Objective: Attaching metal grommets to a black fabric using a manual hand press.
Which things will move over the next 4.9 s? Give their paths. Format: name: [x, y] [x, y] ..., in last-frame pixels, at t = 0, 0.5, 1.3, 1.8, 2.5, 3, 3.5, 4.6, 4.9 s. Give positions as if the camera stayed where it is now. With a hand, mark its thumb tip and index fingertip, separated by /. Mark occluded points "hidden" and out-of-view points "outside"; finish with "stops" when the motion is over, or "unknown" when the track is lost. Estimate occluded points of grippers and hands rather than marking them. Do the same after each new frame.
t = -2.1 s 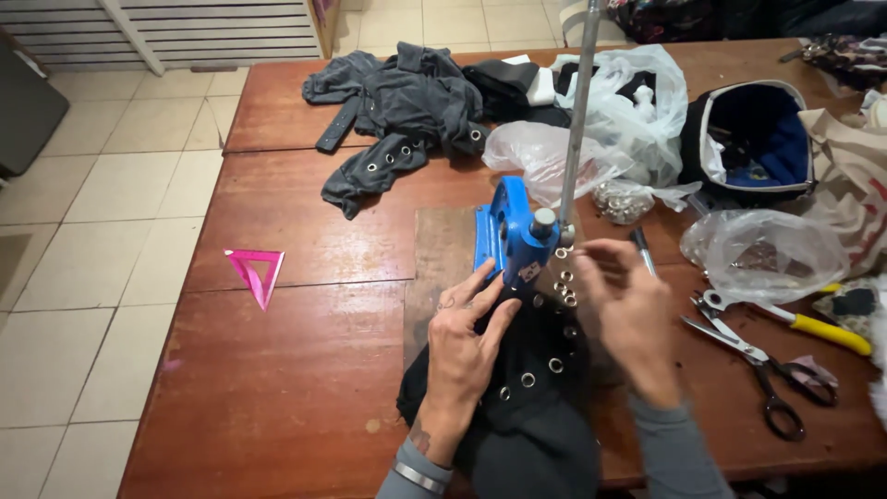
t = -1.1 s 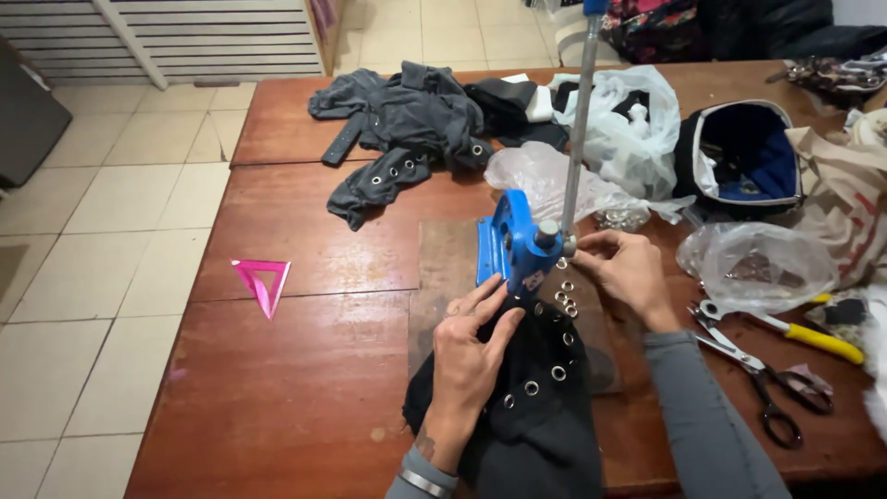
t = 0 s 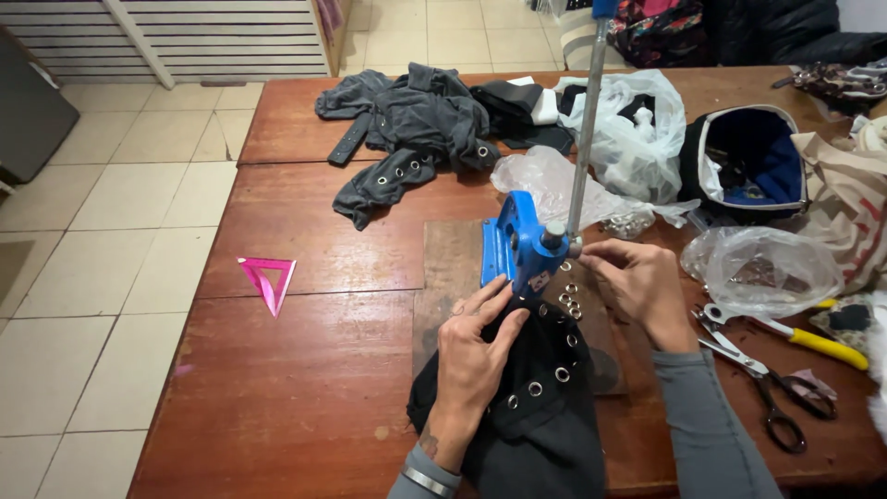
black fabric with grommets: [532, 413] [528, 417] [523, 415] [525, 416] [529, 374] [531, 367] [518, 378] [518, 386] [555, 429]
metal grommet washer: [582, 258] [526, 302] [515, 302] [520, 303] [521, 298] hidden hidden hidden hidden
left hand: [520, 314]/[512, 284] [518, 314]/[510, 285] [515, 311]/[508, 284] [518, 319]/[510, 288] [520, 315]/[510, 286] [518, 316]/[510, 287] [512, 313]/[500, 286] [456, 327]/[446, 326] [463, 404]/[454, 387]
right hand: [586, 258]/[586, 249] [538, 302]/[535, 289] [526, 306]/[524, 292] [538, 321]/[533, 294] [854, 249]/[701, 280] unknown

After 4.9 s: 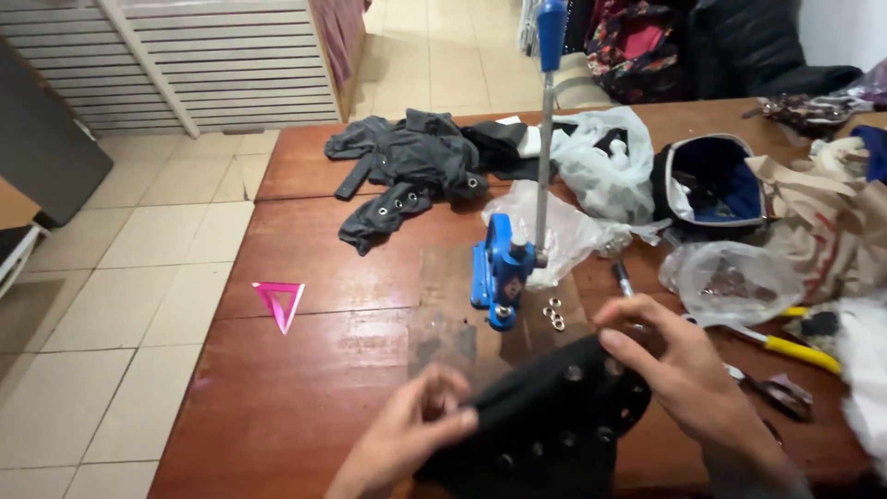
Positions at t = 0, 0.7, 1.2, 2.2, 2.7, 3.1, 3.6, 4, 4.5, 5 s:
black fabric with grommets: [543, 423] [535, 446] [526, 408] [524, 419] [520, 411] [512, 387] stops
metal grommet: [559, 326] [559, 326] [557, 308] [504, 304] [504, 304] hidden hidden hidden hidden hidden
left hand: [460, 403]/[453, 389] [433, 402]/[432, 383] [461, 385]/[451, 353] [498, 363]/[498, 337] [503, 356]/[491, 344] [488, 307]/[474, 301] [487, 285]/[470, 280] [486, 281]/[475, 279] [497, 299]/[496, 278] [509, 313]/[501, 289]
right hand: [609, 341]/[601, 328] [664, 417]/[672, 405] [560, 322]/[566, 304] [535, 300]/[532, 299] [540, 351]/[537, 345] [526, 307]/[519, 310] [516, 291]/[517, 278] [512, 290]/[505, 280] [513, 292]/[512, 280] [519, 291]/[529, 279]

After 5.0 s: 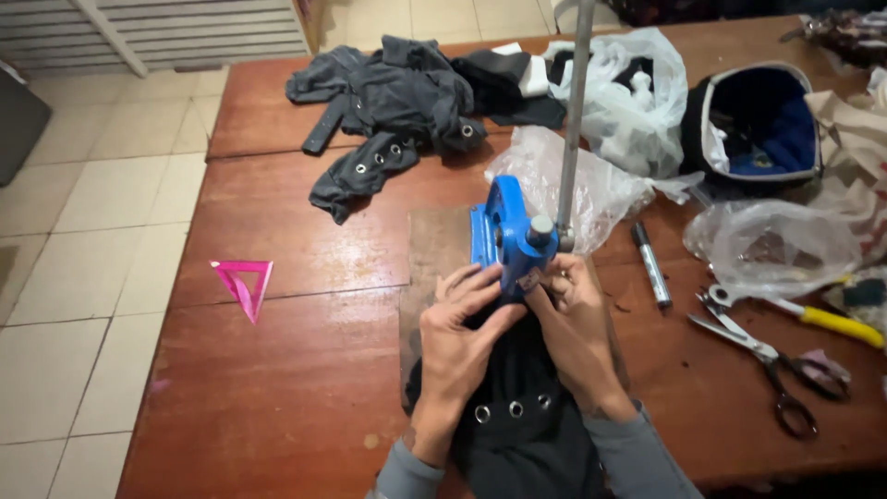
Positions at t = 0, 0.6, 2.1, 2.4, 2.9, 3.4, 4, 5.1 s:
metal grommet washer: hidden hidden [569, 249] [573, 247] [564, 266] [518, 303] [514, 305] [508, 299]
right hand: [526, 282]/[536, 265] [581, 250]/[579, 236] [576, 255]/[589, 236] [586, 247]/[587, 245] [579, 261]/[579, 249] [533, 311]/[529, 293] [526, 303]/[518, 291] [522, 312]/[515, 287]

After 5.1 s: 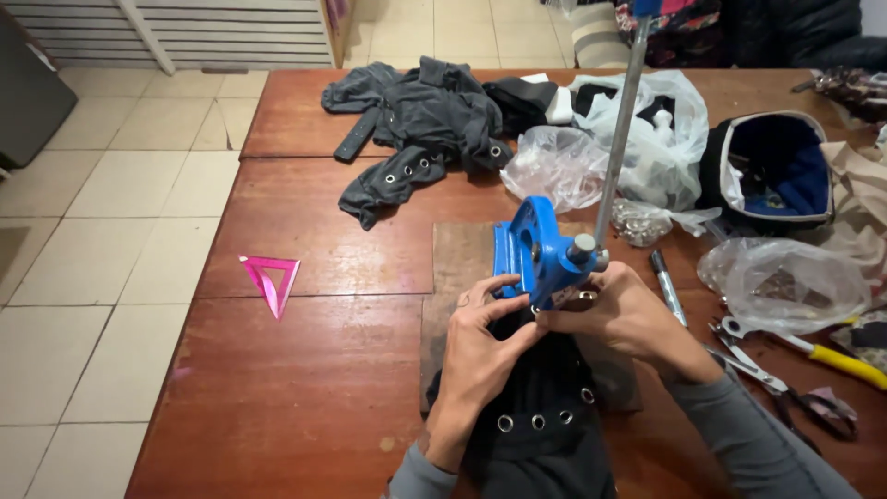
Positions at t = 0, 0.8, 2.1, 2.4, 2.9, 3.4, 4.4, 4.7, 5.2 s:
left hand: [540, 332]/[531, 301] [540, 329]/[531, 299] [542, 337]/[531, 306] [540, 335]/[526, 303] [540, 333]/[529, 306] [541, 334]/[527, 305] [544, 335]/[530, 303] [544, 337]/[530, 304] [536, 355]/[514, 299]
right hand: [548, 326]/[541, 300] [550, 327]/[544, 307] [601, 301]/[580, 198] outside unknown

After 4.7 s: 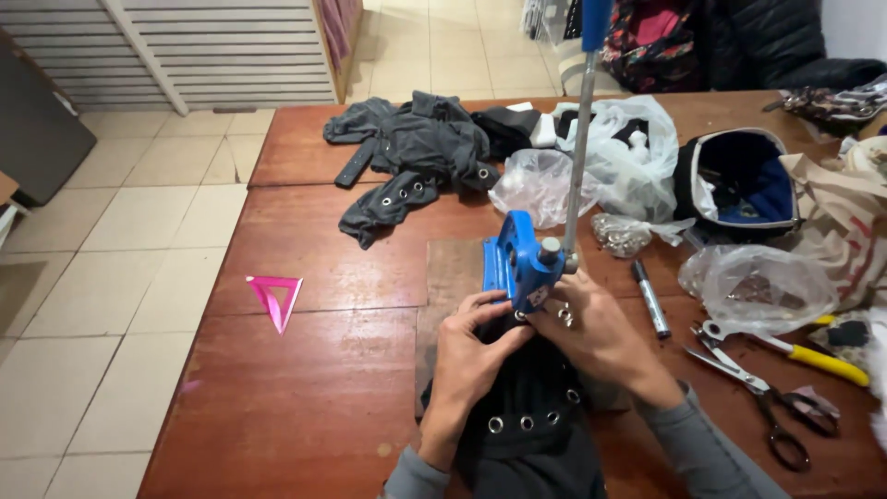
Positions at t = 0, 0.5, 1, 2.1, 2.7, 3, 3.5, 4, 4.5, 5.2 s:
black fabric with grommets: [527, 416] [525, 415] [514, 405] [530, 443] [537, 419] [538, 426] [534, 442] [528, 404] [527, 401] [526, 412]
metal grommet washer: [520, 316] [520, 316] [524, 311] [563, 404] [558, 390] [558, 390] hidden hidden hidden hidden
metal grommet: hidden [573, 321] [573, 321] [573, 321] [552, 299] [517, 304] [518, 303] [518, 303] hidden hidden
left hand: [526, 329]/[514, 301] [518, 344]/[497, 295] [469, 322]/[477, 314] [440, 367]/[431, 370] [477, 386]/[471, 369] [483, 388]/[477, 369] [516, 393]/[513, 375] [506, 327]/[498, 332] [497, 279]/[491, 286] [523, 311]/[512, 281]
right hand: [533, 314]/[528, 295] [704, 330]/[699, 349] [542, 299]/[534, 302] [603, 363]/[612, 356] [563, 308]/[565, 297] [530, 310]/[529, 301] [547, 385]/[550, 367] [538, 329]/[535, 330] [534, 284]/[529, 277] [535, 289]/[536, 284]

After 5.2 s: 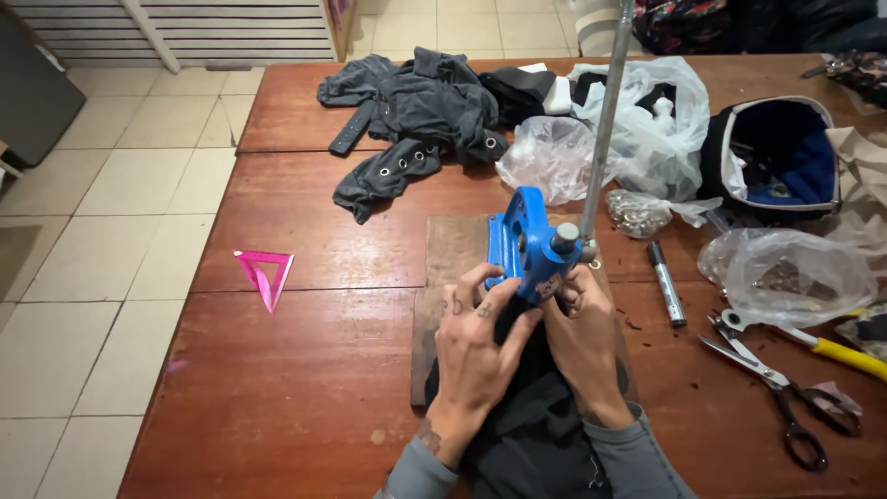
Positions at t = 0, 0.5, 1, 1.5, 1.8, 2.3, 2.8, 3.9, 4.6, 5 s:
black fabric with grommets: [529, 423] [524, 422] [530, 428] [538, 427] [532, 429] [534, 431] [532, 429] [526, 420] [529, 402] [528, 421]
blue hand press with lever: [536, 247] [536, 247] [536, 247] [536, 247] [536, 247] [536, 247] [536, 247] [513, 260] hidden hidden
metal grommet washer: [596, 262] [596, 262] [596, 262] [601, 264] [540, 305] [531, 312] [526, 310] [525, 306] hidden hidden
right hand: [541, 284]/[542, 279] [542, 288]/[557, 272] [550, 277]/[550, 272] [601, 264]/[611, 265] [572, 312]/[558, 304] [541, 315]/[539, 302] [537, 314]/[530, 296] [827, 190]/[775, 177] unknown

